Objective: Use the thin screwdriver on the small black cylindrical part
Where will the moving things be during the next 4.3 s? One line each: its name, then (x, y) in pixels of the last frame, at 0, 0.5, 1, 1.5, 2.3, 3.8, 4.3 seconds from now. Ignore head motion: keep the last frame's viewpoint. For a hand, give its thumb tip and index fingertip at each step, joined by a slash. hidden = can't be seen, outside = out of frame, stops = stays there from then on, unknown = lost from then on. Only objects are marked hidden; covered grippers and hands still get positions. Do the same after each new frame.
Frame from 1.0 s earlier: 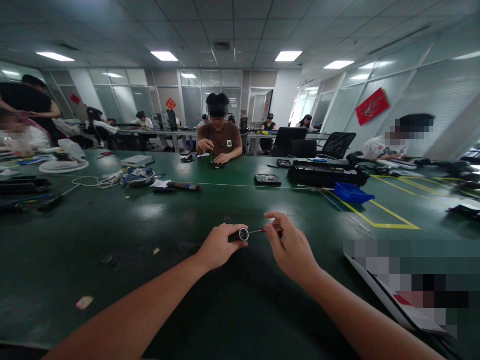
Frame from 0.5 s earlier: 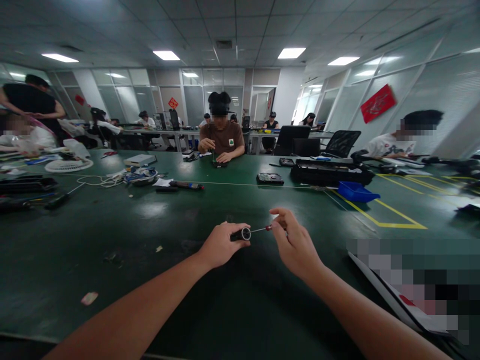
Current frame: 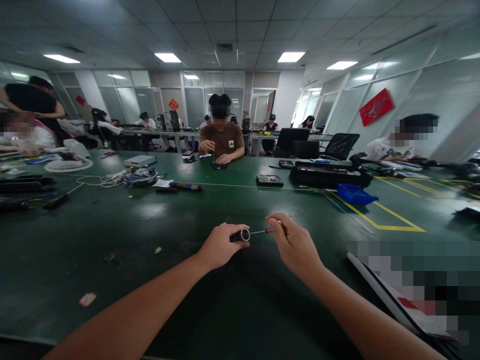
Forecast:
thin red-handled screwdriver: (265, 231) (265, 230) (264, 230) (266, 229) (263, 230) (268, 224) (270, 219)
black cylindrical part with silver rim: (241, 235) (240, 235) (240, 235) (240, 235) (238, 232) (235, 229) (235, 225)
left hand: (249, 244)/(251, 229) (248, 243)/(251, 229) (248, 244)/(250, 229) (248, 243)/(250, 229) (245, 241)/(247, 226) (241, 235)/(244, 223) (240, 231)/(242, 220)
right hand: (271, 222)/(266, 220) (269, 223)/(265, 216) (269, 223)/(264, 218) (272, 220)/(266, 219) (270, 222)/(264, 221) (277, 212)/(275, 219) (279, 213)/(275, 215)

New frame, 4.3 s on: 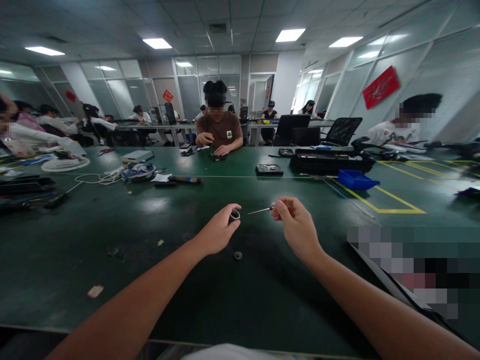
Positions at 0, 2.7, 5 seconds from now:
thin red-handled screwdriver: (269, 208) (263, 220) (261, 221)
right hand: (277, 201)/(274, 204) (268, 209)/(266, 213) (265, 211)/(263, 215)

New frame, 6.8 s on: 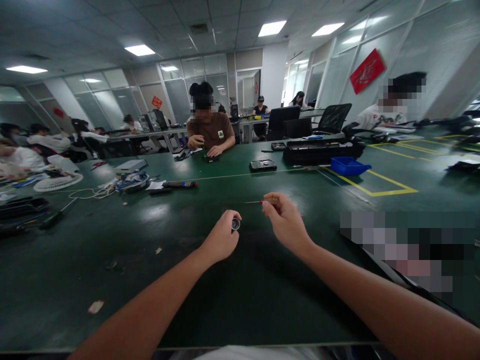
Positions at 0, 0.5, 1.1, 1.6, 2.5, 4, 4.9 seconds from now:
thin red-handled screwdriver: (260, 202) (255, 210) (252, 215) (256, 217) (255, 219) (255, 214) (256, 215)
black cylindrical part with silver rim: (235, 224) (230, 221) (231, 222) (233, 224) (232, 224) (230, 223) (218, 215)
left hand: (235, 231)/(241, 221) (237, 227)/(238, 213) (238, 228)/(240, 213) (239, 231)/(242, 217) (238, 231)/(240, 217) (235, 229)/(238, 217) (231, 217)/(228, 216)
right hand: (263, 201)/(262, 199) (262, 207)/(260, 204) (255, 213)/(259, 214) (261, 206)/(257, 212) (258, 209)/(253, 216) (261, 204)/(260, 210) (262, 205)/(259, 211)

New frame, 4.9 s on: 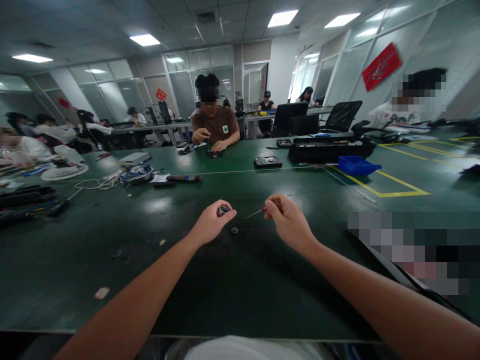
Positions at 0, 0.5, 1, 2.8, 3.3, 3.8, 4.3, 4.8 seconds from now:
black cylindrical part with silver rim: (223, 210) (230, 229) (220, 211) hidden hidden hidden hidden hidden
black cylindrical part with silver rim: hidden hidden hidden hidden hidden hidden (164, 198) (227, 215)
left hand: (235, 212)/(232, 211) (238, 236)/(237, 230) (227, 213)/(226, 209) unknown

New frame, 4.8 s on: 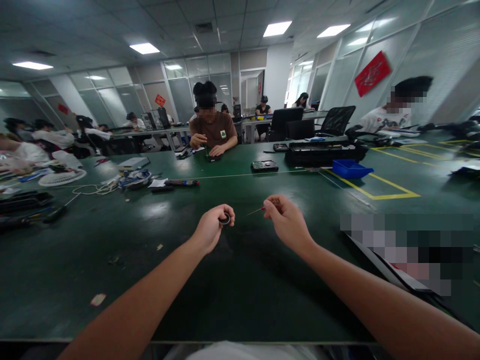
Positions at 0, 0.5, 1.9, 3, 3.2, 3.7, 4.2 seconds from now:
thin red-handled screwdriver: (260, 209) (258, 221) (254, 212) (255, 216) stops
black cylindrical part with silver rim: (224, 219) (229, 218) (233, 220) stops
left hand: (226, 217)/(232, 215) (233, 226)/(237, 215) (239, 228)/(240, 213) (240, 230)/(242, 216) stops
right hand: (266, 202)/(264, 205) (260, 206)/(262, 215) (259, 211)/(257, 208) (258, 211)/(258, 214) (260, 207)/(258, 211) (259, 209)/(255, 212) (258, 210)/(253, 216)

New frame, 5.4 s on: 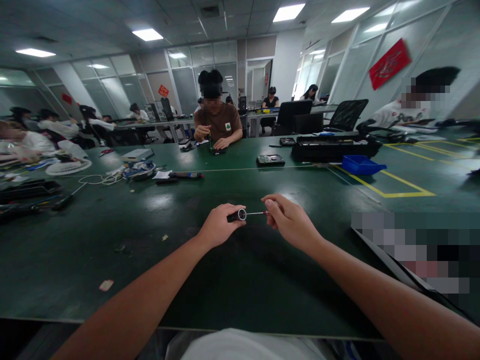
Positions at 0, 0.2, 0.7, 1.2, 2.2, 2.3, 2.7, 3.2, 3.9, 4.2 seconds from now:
thin red-handled screwdriver: (263, 213) (261, 214) (262, 215) (261, 211) (261, 210) (260, 212) (262, 212) (267, 204) (264, 206) (262, 208)
right hand: (266, 203)/(261, 203) (264, 206)/(259, 205) (268, 204)/(260, 207) (265, 206)/(261, 202) (266, 207)/(261, 196) (266, 207)/(261, 198) (267, 206)/(261, 199) (277, 192)/(274, 199) (271, 196)/(268, 201) (264, 201)/(269, 209)

